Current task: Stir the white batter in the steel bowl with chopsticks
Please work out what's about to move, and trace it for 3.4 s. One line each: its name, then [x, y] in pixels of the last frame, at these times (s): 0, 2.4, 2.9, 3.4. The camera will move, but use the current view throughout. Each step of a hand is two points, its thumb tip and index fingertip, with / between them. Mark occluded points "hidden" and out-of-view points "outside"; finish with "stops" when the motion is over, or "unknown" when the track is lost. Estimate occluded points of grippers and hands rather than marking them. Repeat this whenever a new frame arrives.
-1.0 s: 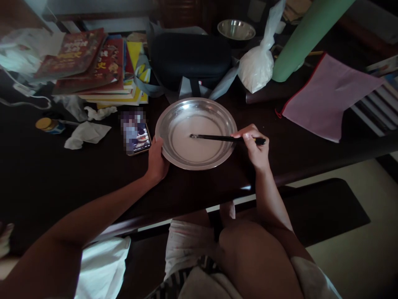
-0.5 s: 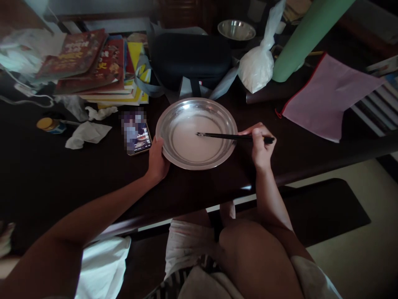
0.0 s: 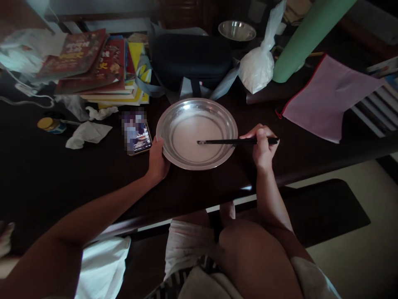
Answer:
pair of black chopsticks: [238, 141] [227, 138] [236, 141] [228, 144]
right hand: [256, 129]/[243, 140] [244, 133]/[234, 141] [255, 129]/[241, 139] [246, 134]/[235, 143]

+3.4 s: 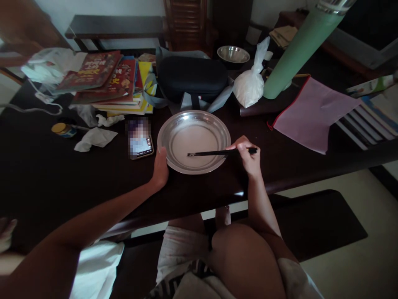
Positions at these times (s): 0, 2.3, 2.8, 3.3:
pair of black chopsticks: [222, 152] [221, 152] [222, 146] [231, 147]
right hand: [237, 144]/[228, 151] [236, 145]/[229, 152] [234, 145]/[227, 150] [248, 139]/[236, 147]

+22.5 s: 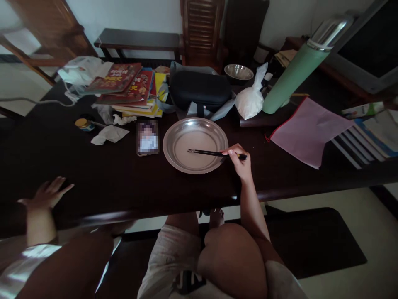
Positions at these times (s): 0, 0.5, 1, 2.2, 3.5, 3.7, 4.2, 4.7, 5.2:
pair of black chopsticks: [216, 154] [219, 154] [219, 155] [217, 153] [225, 156] [226, 160] [221, 157] [224, 153] [231, 155]
right hand: [228, 150]/[221, 156] [229, 150]/[223, 155] [231, 149]/[224, 155] [229, 152]/[224, 156] [241, 152]/[231, 160] [240, 151]/[232, 161] [234, 152]/[228, 159] [234, 151]/[228, 156] [243, 149]/[233, 155]

